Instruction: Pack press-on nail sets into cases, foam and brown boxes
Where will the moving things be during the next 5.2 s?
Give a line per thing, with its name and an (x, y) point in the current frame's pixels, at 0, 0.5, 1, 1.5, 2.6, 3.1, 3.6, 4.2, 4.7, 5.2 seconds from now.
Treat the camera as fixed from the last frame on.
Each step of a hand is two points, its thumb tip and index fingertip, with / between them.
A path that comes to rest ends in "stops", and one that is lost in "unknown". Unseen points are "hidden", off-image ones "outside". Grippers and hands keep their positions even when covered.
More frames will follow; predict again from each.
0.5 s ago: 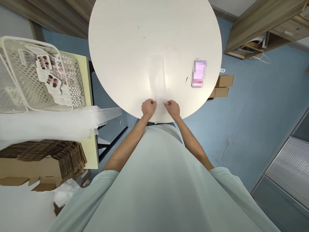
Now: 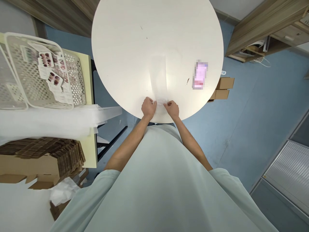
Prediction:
white foam wrapping sheet: (159, 81) (162, 84) (160, 84) (158, 81) (159, 81) (159, 94) (159, 89) (158, 104) (156, 97) (156, 97)
left hand: (154, 102)/(154, 101) (162, 114)/(165, 102) (161, 108)/(165, 102) (160, 101)/(157, 97) (160, 99)/(161, 91) (157, 106)/(156, 104) (157, 97)/(157, 90) (158, 114)/(160, 108) (157, 99)/(154, 99) (150, 101)/(146, 99)
right hand: (164, 104)/(166, 105) (163, 103)/(166, 106) (170, 107)/(164, 99) (165, 98)/(165, 96) (163, 100)/(160, 91) (163, 106)/(163, 102) (164, 96)/(162, 92) (162, 113)/(160, 106) (161, 98)/(160, 94) (162, 97)/(160, 94)

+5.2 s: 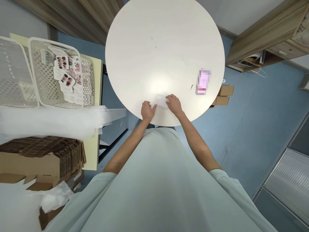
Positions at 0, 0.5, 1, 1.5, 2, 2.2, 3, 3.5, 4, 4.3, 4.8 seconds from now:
white foam wrapping sheet: (161, 101) (157, 102) (130, 98) stops
brown cardboard folding box: (29, 171) (29, 171) (29, 171) (29, 171) (29, 171) (29, 171) (27, 166) (28, 168) (13, 192) outside (89, 128)
left hand: (155, 105)/(151, 103) (155, 106)/(152, 102) (129, 102)/(126, 98) (115, 113)/(115, 109) (100, 146)/(98, 138) (81, 158)/(78, 150) (60, 170)/(62, 164) (54, 169)/(62, 161) outside outside (91, 150)/(109, 142)
right hand: (167, 101)/(165, 99) (158, 107)/(161, 108) (132, 103)/(135, 103) (137, 111)/(140, 109) (135, 126)/(137, 125) (121, 134)/(126, 131) (52, 173)/(56, 168) (66, 166)/(65, 163) (59, 171)/(63, 170) outside (133, 135)/(137, 136)

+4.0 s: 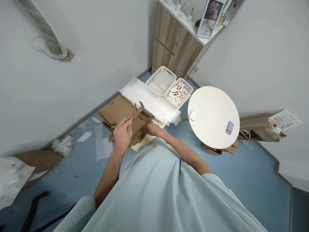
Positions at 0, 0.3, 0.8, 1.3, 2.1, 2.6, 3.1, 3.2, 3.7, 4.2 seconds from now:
brown cardboard folding box: (129, 124) (146, 104) (212, 110) (217, 121) (208, 122) stops
left hand: (131, 123)/(135, 117) (145, 118)/(151, 109) (205, 119)/(212, 120) (208, 130)/(211, 132) (197, 129)/(198, 130) (198, 127)/(199, 125) (200, 124)/(200, 122) (199, 124)/(198, 119) (204, 126)/(201, 124) (201, 126)/(200, 126)
right hand: (147, 130)/(146, 131) (172, 104)/(171, 111) (226, 121)/(224, 124) (225, 132)/(222, 135) (211, 125)/(213, 121) (206, 134)/(211, 124) stops

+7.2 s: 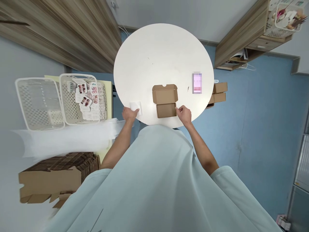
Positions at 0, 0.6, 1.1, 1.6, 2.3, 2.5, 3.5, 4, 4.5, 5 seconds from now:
white foam wrapping sheet: (136, 108) (155, 114) (167, 110) (166, 110) (166, 110) (166, 110) hidden hidden hidden hidden
left hand: (139, 109)/(130, 106) (151, 116)/(150, 111) (164, 110)/(160, 104) (163, 110)/(163, 106) (149, 100)/(144, 93) (152, 100)/(148, 92) (159, 108)/(156, 97) (158, 112)/(160, 107) unknown
right hand: (176, 108)/(178, 112) (171, 110)/(174, 110) (171, 111)/(171, 108) (171, 110)/(169, 111) (173, 93)/(177, 90) (172, 92)/(176, 89) (176, 109)/(177, 98) (176, 113)/(175, 109) stops

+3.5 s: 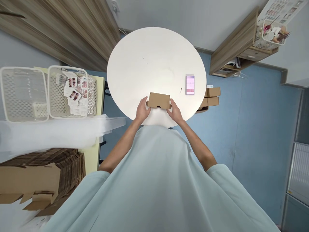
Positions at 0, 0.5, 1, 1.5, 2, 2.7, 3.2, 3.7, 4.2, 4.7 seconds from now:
brown cardboard folding box: (159, 101) (159, 103) (160, 105) (160, 104) (159, 105) (161, 111) (161, 111) (161, 111) (165, 115) (178, 123)
left hand: (151, 107)/(148, 96) (150, 111)/(152, 107) unknown
right hand: (167, 109)/(169, 98) (168, 113)/(167, 109) (169, 114)/(167, 110) (170, 114)/(168, 108) (168, 111)/(167, 108) (170, 110)/(170, 107) (171, 110)/(169, 108) (170, 109)/(170, 108) (176, 118)/(176, 116) (190, 127)/(188, 127)

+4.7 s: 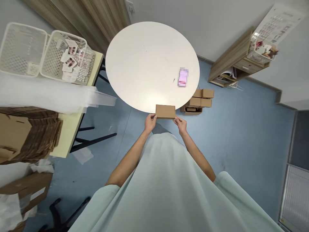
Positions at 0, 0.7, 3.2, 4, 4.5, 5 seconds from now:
brown cardboard folding box: (165, 111) (199, 112) (210, 98) (210, 98) hidden hidden
left hand: (156, 115)/(156, 115) (190, 115)/(190, 114) unknown
right hand: (174, 115)/(174, 117) (208, 117)/(205, 118) (212, 107)/(211, 108) (201, 76)/(197, 77) (185, 72)/(181, 73) (180, 70)/(175, 69)

